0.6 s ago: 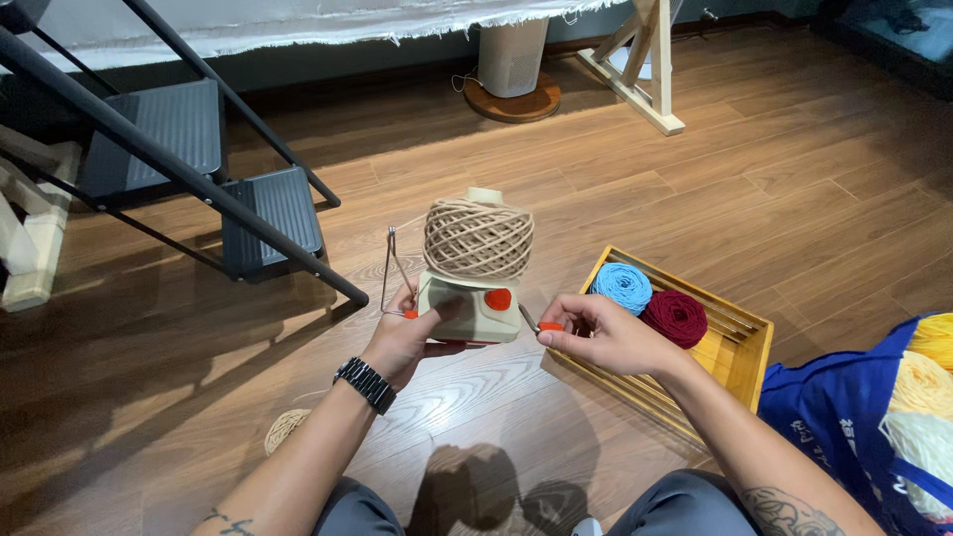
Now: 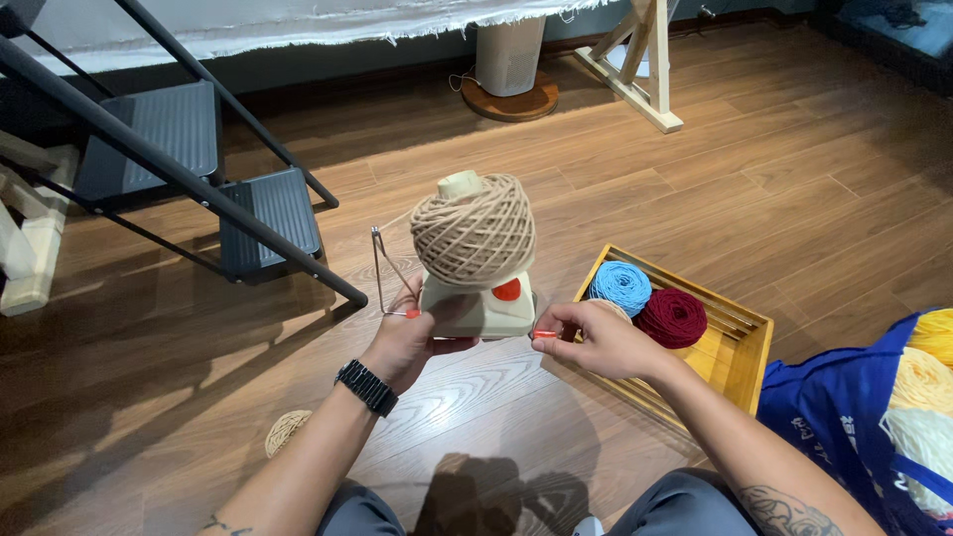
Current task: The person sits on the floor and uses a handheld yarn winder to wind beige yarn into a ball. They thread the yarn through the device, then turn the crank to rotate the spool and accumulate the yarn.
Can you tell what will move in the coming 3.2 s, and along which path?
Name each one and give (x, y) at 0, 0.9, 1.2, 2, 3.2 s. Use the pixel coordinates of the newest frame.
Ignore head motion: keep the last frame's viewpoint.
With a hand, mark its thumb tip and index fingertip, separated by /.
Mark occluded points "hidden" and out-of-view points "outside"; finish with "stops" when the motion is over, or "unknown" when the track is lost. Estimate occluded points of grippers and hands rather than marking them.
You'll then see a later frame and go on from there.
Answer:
cream yarn winder with beige yarn ball: (475, 278) (495, 291) (501, 292) (498, 291) (476, 283)
left hand: (468, 299)/(454, 277) (482, 323)/(470, 292) (485, 318)/(471, 283) (480, 324)/(467, 284) (462, 315)/(450, 284)
right hand: (536, 346)/(539, 341) (562, 298)/(562, 286) (570, 288)/(567, 275) (564, 288)/(561, 273) (539, 379)/(535, 375)

